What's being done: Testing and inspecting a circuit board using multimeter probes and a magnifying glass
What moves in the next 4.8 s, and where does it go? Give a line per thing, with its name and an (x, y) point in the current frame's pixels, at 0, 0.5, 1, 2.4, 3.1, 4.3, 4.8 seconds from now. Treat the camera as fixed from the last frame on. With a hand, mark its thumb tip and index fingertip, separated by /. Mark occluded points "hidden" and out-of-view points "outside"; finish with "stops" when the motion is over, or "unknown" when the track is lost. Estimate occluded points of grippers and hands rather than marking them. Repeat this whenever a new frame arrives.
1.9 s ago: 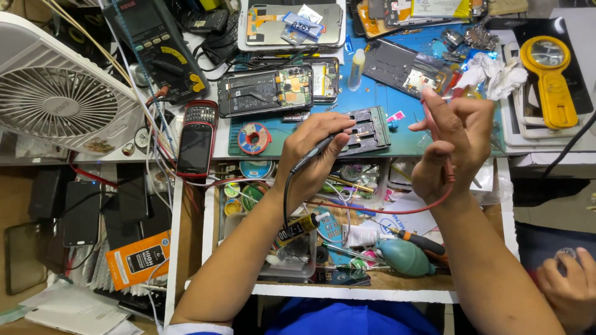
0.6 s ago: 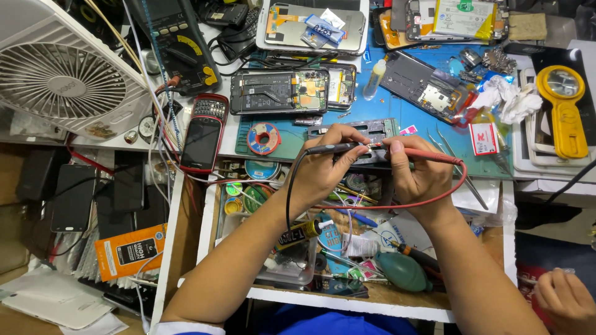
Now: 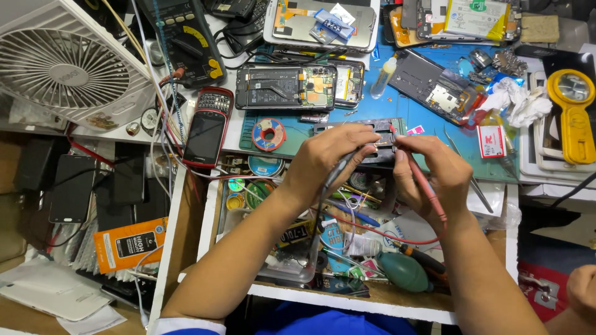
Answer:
black multimeter probe: (339, 170) (354, 179) (352, 183) (355, 193) stops
red multimeter probe: (422, 181) (400, 196) stops
grey circuit board holder with board: (369, 140) (372, 140) (372, 138) (379, 138) stops
left hand: (372, 146)/(381, 136) (376, 162)/(372, 144) (371, 159)/(369, 146) (377, 165)/(378, 146) (380, 165)/(377, 148) stops
right hand: (403, 148)/(397, 140) (388, 170)/(392, 168) (387, 172)/(390, 168) (388, 168)/(389, 167) stops

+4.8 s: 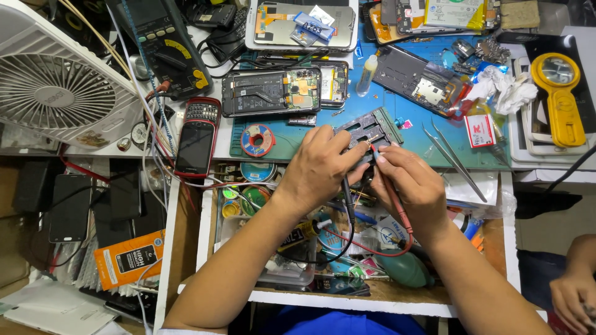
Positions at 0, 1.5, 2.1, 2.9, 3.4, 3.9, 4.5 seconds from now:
black multimeter probe: (346, 191) (347, 192) (347, 192) (328, 173) (325, 163) (350, 184) (362, 182)
red multimeter probe: (392, 193) (392, 194) (393, 194) (410, 182) (416, 179) (414, 187) (413, 175)
left hand: (369, 163)/(363, 147) (369, 163)/(363, 148) (370, 163)/(363, 148) (346, 143)/(354, 123) (358, 140)/(350, 132) (367, 156)/(361, 138) (372, 152)/(363, 145)
right hand: (377, 165)/(377, 164) (376, 164)/(377, 164) (377, 166)/(376, 164) (385, 158)/(391, 148) (385, 159)/(386, 148) (389, 154)/(390, 141) (397, 146)/(389, 138)

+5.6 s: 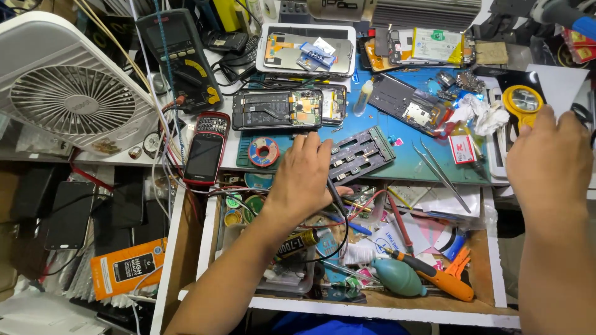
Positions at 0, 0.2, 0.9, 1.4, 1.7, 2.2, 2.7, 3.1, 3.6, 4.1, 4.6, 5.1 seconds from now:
black multimeter probe: (334, 193) (336, 193) (334, 191) (336, 189) (337, 189) (336, 190) (336, 190) (335, 190) (336, 190) (344, 198) (350, 202) (350, 202)
yellow magnifying glass: (527, 117) (526, 117) (384, 172) (395, 170) (394, 170) (392, 172) (391, 173) (392, 173) (392, 174) (394, 172) stops
left hand: (353, 196)/(328, 146) (353, 192)/(326, 152) (339, 193)/(318, 154) (318, 185)/(322, 146) (319, 183)/(323, 145) (325, 181)/(324, 144) (318, 179)/(324, 144) (316, 181)/(323, 144) (321, 184)/(324, 142) (342, 190)/(336, 145) (357, 188)/(345, 145) (357, 193)/(345, 146)
right hand: (526, 131)/(543, 113) (527, 147)/(539, 130) (382, 179)/(390, 158) (392, 179)/(401, 161) (393, 179)/(400, 162) (391, 180)/(398, 163) (391, 181)/(398, 164) (392, 180)/(398, 163) (392, 180)/(398, 163) (394, 180)/(401, 163) stops

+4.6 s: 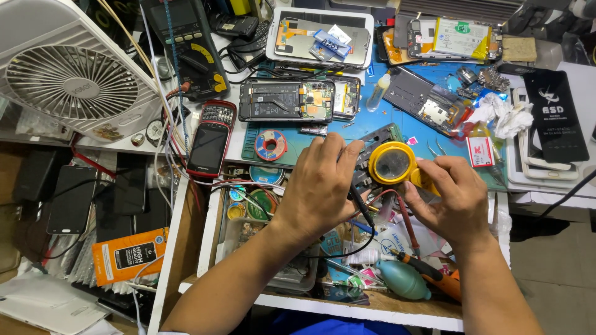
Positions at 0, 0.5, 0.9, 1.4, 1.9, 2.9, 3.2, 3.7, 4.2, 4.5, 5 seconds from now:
black multimeter probe: (359, 202) (360, 202) (358, 199) (348, 181) (354, 185) (368, 218) (368, 218) (377, 238) (326, 135) (342, 153) (347, 153)
red multimeter probe: (408, 223) (408, 223) (408, 223) (408, 223) (408, 223) (408, 223) (417, 227) (405, 214) (439, 170) (438, 171) (431, 169)
yellow magnifying glass: (413, 173) (413, 174) (415, 173) (571, 110) (558, 117) (562, 130) stops
grey circuit board holder with board: (365, 157) (364, 157) (364, 157) (365, 152) (368, 153) (378, 150) stops
left hand: (368, 188)/(358, 143) (368, 193)/(359, 143) (364, 190)/(354, 141) (334, 178)/(343, 138) (348, 184)/(353, 153) (362, 167)/(368, 159) (368, 175)/(374, 180) (370, 214)/(369, 220) (349, 137)/(345, 135) (367, 152)/(362, 142) (368, 152)/(367, 147)
right hand: (410, 181)/(420, 163) (408, 184)/(421, 164) (411, 182)/(423, 162) (558, 130)/(586, 111) (519, 133)/(534, 117) (397, 174)/(398, 169) (413, 197)/(416, 198) (408, 223)/(417, 225) (429, 172)/(434, 163) (431, 169)/(422, 162) (426, 165)/(417, 164)

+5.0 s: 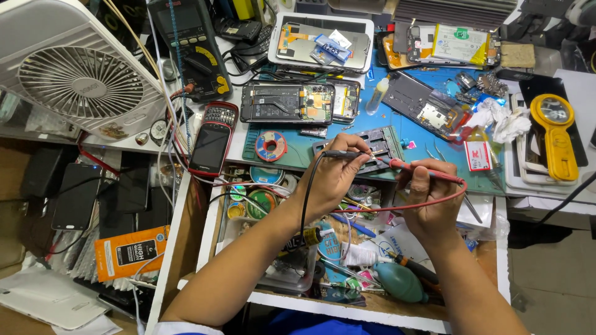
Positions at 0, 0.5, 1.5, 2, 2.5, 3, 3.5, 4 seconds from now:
red multimeter probe: (426, 171) (425, 171) (407, 152) (384, 142) (380, 141) (365, 139) (420, 163) (417, 154)
left hand: (364, 154)/(364, 149) (367, 155)/(366, 150) (370, 157)/(371, 148) (375, 156)/(380, 143) (375, 156)/(377, 144) (377, 150)/(379, 145) (373, 154)/(376, 144) (374, 159)/(374, 147)
right hand: (421, 167)/(412, 166) (422, 166)/(414, 166) (403, 149)/(403, 153) (384, 143)/(386, 147) (387, 155)/(382, 145) (386, 159)/(380, 152) (389, 157)/(394, 152) (387, 160)/(390, 153)

